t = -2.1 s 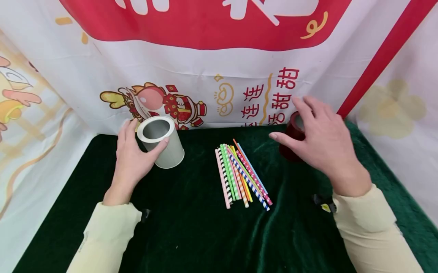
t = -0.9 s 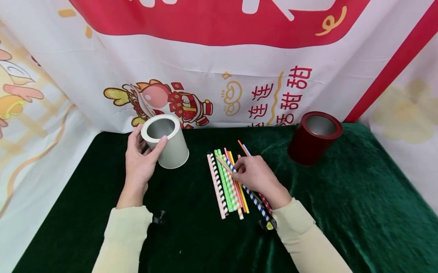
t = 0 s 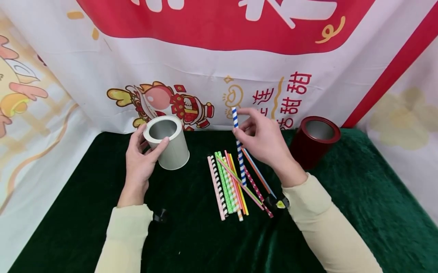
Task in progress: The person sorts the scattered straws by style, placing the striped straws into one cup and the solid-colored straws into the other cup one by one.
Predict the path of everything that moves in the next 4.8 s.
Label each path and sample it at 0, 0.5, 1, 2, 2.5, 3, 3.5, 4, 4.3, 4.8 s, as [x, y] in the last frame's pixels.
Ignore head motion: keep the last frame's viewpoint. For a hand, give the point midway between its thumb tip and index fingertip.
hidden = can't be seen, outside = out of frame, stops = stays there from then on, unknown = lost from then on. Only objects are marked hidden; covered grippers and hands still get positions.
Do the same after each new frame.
blue-and-white striped straw: [240, 151] [226, 121] [210, 105] [186, 110] [176, 124] [173, 128] [172, 126] [171, 125] [171, 125] [169, 129]
right hand: [231, 122] [224, 99] [215, 85] [193, 92] [179, 106] [172, 118] [169, 125] [168, 127] [168, 126] [181, 122]

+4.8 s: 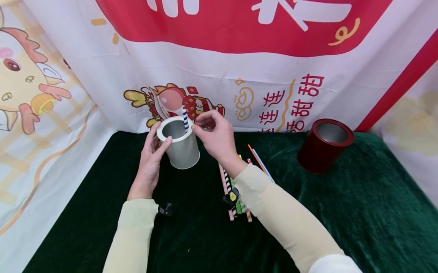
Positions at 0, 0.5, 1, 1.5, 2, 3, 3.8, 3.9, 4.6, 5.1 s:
pale pink straw: [225, 188] [225, 188] [225, 188] [225, 188] [227, 188] [227, 184] [225, 170] [225, 168] [228, 164] [230, 147]
right hand: [193, 122] [230, 134] [222, 160] [216, 171] [218, 174] [220, 167] [223, 151] [224, 149] [227, 147] [230, 133]

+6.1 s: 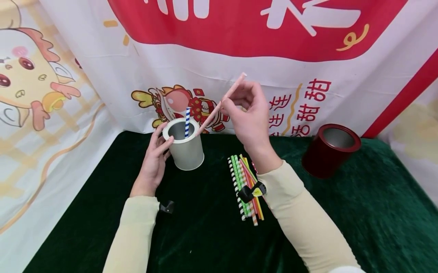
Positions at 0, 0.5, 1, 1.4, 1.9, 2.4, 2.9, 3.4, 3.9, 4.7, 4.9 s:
pale pink straw: [220, 105] [203, 114] [190, 127] [191, 126] [192, 125] [192, 128] stops
right hand: [225, 93] [207, 102] [191, 115] [189, 121] [188, 124] [189, 125] [202, 121] [236, 129] [245, 141] [229, 166] [228, 168]

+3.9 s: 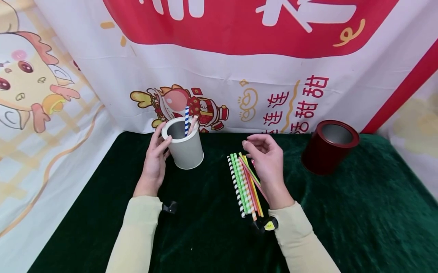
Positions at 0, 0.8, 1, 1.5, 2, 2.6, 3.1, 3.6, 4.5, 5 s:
black-and-white striped straw: [235, 186] [235, 186] [235, 186] [235, 187] [233, 189] [233, 187] [233, 185] [231, 178] [231, 161] [229, 133]
right hand: [243, 139] [228, 164] [227, 166] [226, 167] [226, 168] [225, 168] [225, 165] [226, 156] [234, 139] [237, 106]

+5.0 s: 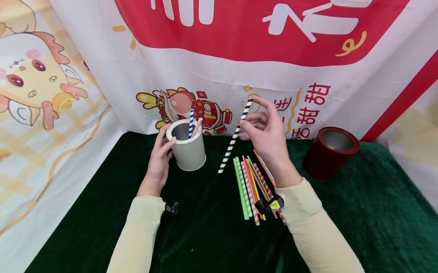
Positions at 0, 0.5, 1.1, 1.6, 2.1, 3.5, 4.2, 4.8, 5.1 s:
black-and-white striped straw: [235, 135] [232, 119] [215, 119] [208, 116] [203, 122] [194, 127] stops
right hand: [242, 109] [243, 94] [229, 99] [224, 96] [216, 102] [193, 121] [191, 126] [212, 131] [225, 137]

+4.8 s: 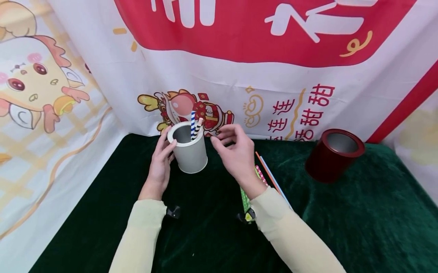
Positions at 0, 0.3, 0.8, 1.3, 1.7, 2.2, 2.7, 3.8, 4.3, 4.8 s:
green patterned straw: [244, 199] [244, 199] [244, 199] [244, 199] [244, 199] [242, 192] [241, 191] [239, 184] [245, 177] [237, 172]
right hand: [213, 134] [227, 139] [236, 149] [233, 161] [232, 166] [232, 169] [233, 168] [232, 156] [233, 145] [233, 141]

